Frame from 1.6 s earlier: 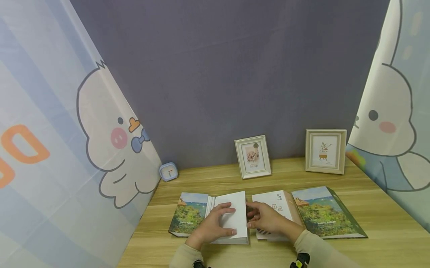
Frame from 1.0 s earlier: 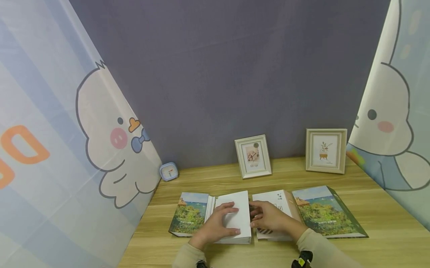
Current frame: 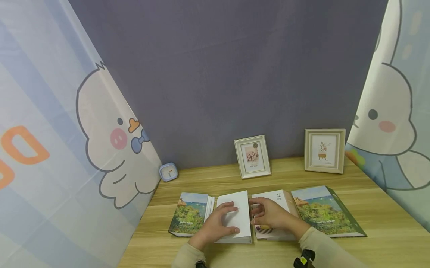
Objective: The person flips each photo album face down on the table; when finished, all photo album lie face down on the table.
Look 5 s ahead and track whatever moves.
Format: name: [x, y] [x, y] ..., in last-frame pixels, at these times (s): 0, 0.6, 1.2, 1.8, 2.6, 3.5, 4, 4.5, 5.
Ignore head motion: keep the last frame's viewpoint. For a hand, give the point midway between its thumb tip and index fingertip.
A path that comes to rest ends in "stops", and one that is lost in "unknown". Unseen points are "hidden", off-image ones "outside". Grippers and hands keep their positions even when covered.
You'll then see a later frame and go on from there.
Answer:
left hand: [239, 223] [202, 207] [171, 209] [168, 212] [174, 216] [171, 209] [173, 209] [179, 209] [184, 210]
right hand: [251, 216] [237, 201] [214, 207] [200, 216] [196, 232] [194, 231] [194, 226] [193, 219] [195, 209]

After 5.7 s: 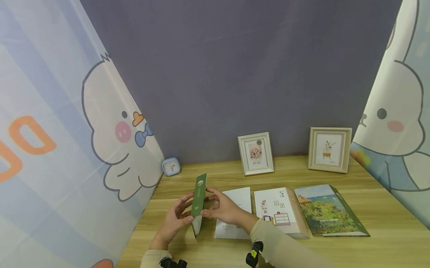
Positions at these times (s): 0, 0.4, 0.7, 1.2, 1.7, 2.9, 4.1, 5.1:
small green landscape photo album: [199, 203] [199, 203] [200, 203] [201, 204] [199, 207] [199, 210] [199, 213] [199, 214]
left hand: [191, 209] [192, 209] [192, 209] [194, 212] [193, 216] [194, 222] [196, 224] [195, 215]
right hand: [201, 203] [202, 203] [205, 204] [207, 204] [206, 208] [207, 221] [206, 222] [223, 213]

